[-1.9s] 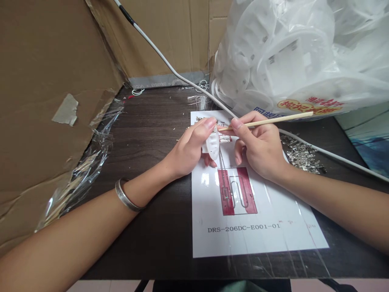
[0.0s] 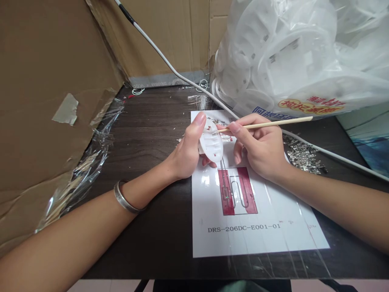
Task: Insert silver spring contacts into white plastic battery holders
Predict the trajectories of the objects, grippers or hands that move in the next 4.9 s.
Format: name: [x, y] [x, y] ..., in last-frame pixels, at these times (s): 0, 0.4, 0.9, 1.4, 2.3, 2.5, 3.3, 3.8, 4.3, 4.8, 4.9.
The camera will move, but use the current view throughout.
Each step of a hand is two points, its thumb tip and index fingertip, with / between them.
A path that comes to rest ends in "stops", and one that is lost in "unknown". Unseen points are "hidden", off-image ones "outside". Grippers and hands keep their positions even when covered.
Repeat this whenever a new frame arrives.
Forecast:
left hand: [194, 109]/[230, 134] [200, 110]/[231, 130] [205, 111]/[238, 129] [208, 119]/[236, 129] [216, 122]/[234, 129] [212, 123]/[233, 129] [209, 121]/[230, 129] [208, 119]/[233, 133] [211, 119]/[228, 134] [211, 121]/[219, 145] [211, 120]/[220, 147]
right hand: [226, 123]/[234, 134] [226, 121]/[233, 132] [231, 117]/[237, 131] [229, 120]/[236, 132] [228, 121]/[236, 134] [226, 123]/[234, 135] [223, 126]/[225, 128] [225, 124]/[229, 128] [222, 126]/[225, 136] [221, 127]/[222, 147] [220, 127]/[225, 151]

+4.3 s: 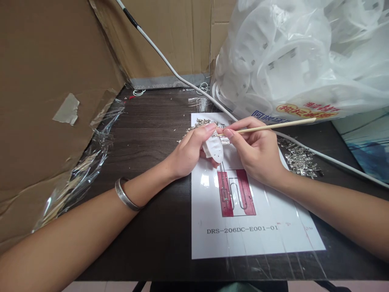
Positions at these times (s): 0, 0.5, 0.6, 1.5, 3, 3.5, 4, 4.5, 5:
white plastic battery holder: [213, 147] [215, 147] [214, 147] [217, 148] [212, 148] [208, 153] stops
thin wooden stick: [268, 127] [267, 125] [264, 124] [264, 128] [258, 120] [258, 124] [256, 125] stops
left hand: [212, 121]/[228, 136] [212, 123]/[219, 148] [212, 123]/[220, 149] [215, 122]/[223, 143] [204, 115]/[219, 155] [192, 124]/[211, 168] [199, 125]/[210, 154] [201, 121]/[214, 161] [200, 123]/[209, 163]
right hand: [222, 129]/[224, 139] [221, 129]/[222, 149] [220, 130]/[225, 153] [219, 129]/[220, 125] [231, 116]/[229, 134] [228, 125]/[225, 137] [227, 122]/[224, 136] [223, 123]/[227, 140] [222, 125]/[224, 137]

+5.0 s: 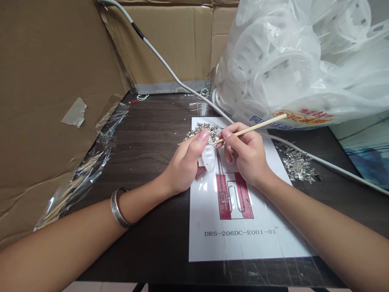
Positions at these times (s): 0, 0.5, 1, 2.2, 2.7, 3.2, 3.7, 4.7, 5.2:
left hand: [199, 127]/[207, 165] [201, 125]/[208, 161] [205, 128]/[212, 159] [209, 130]/[211, 157] [210, 130]/[209, 156] [211, 129]/[212, 156] [199, 125]/[213, 156] [199, 132]/[206, 166] [202, 131]/[204, 161]
right hand: [221, 129]/[222, 140] [223, 129]/[224, 141] [224, 129]/[224, 141] [223, 129]/[224, 144] [222, 129]/[222, 143] [223, 129]/[223, 144] [214, 131]/[214, 142] [210, 132]/[219, 144] [211, 134]/[218, 146]

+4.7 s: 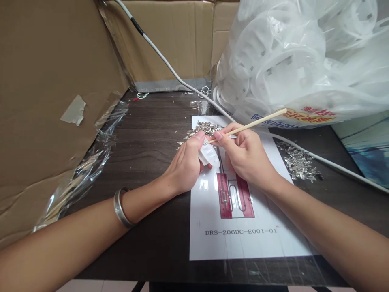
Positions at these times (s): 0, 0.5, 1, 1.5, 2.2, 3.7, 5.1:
white plastic battery holder: [208, 153] [209, 154] [206, 152] [205, 151] [206, 153] [207, 155] [207, 161]
thin wooden stick: [247, 127] [248, 126] [247, 130] [247, 130] [247, 130] [250, 131] [249, 153]
left hand: [199, 131]/[206, 165] [203, 129]/[205, 159] [192, 121]/[207, 164] [186, 121]/[209, 156] [193, 123]/[210, 155] [194, 125]/[208, 161] [205, 132]/[203, 163]
right hand: [211, 130]/[220, 143] [211, 132]/[219, 144] [215, 127]/[219, 143] [209, 131]/[216, 144] [214, 128]/[218, 144] [216, 128]/[219, 142] [211, 152]/[199, 142]

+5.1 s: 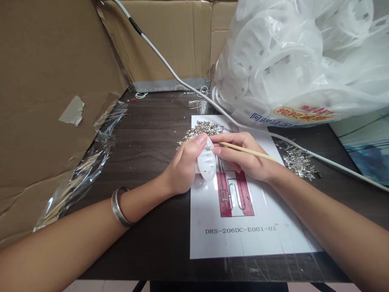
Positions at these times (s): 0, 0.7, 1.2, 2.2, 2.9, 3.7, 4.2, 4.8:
left hand: [204, 131]/[202, 163] [209, 135]/[207, 162] stops
right hand: [210, 151]/[199, 142] [211, 155]/[198, 147] [210, 155]/[197, 146] [209, 156]/[197, 147] [211, 154]/[199, 149] [211, 156]/[201, 153] [211, 158]/[200, 151] [212, 160]/[200, 152]

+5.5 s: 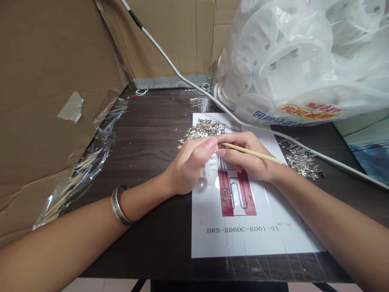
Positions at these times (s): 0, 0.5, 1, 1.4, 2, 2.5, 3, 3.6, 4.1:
white plastic battery holder: [211, 165] [210, 166] [211, 165] [210, 165] [210, 163] [208, 157] [208, 155] [211, 157] [212, 157]
thin wooden stick: [252, 153] [253, 152] [252, 152] [250, 150] [247, 145] [279, 138] [272, 121] [304, 123] [306, 125]
left hand: [215, 136]/[212, 163] [215, 135]/[222, 161] [215, 136]/[216, 164] [219, 138]/[214, 167] [215, 136]/[213, 162] [205, 129]/[205, 160] [204, 126]/[201, 156] [208, 128]/[204, 158] [211, 128]/[206, 159]
right hand: [213, 157]/[201, 148] [212, 158]/[201, 148] [214, 159]/[202, 150] [215, 157]/[205, 154] [214, 153]/[202, 149] [260, 104]/[224, 123] [258, 136]/[257, 140] [297, 146]/[287, 147] [286, 148]/[282, 150]

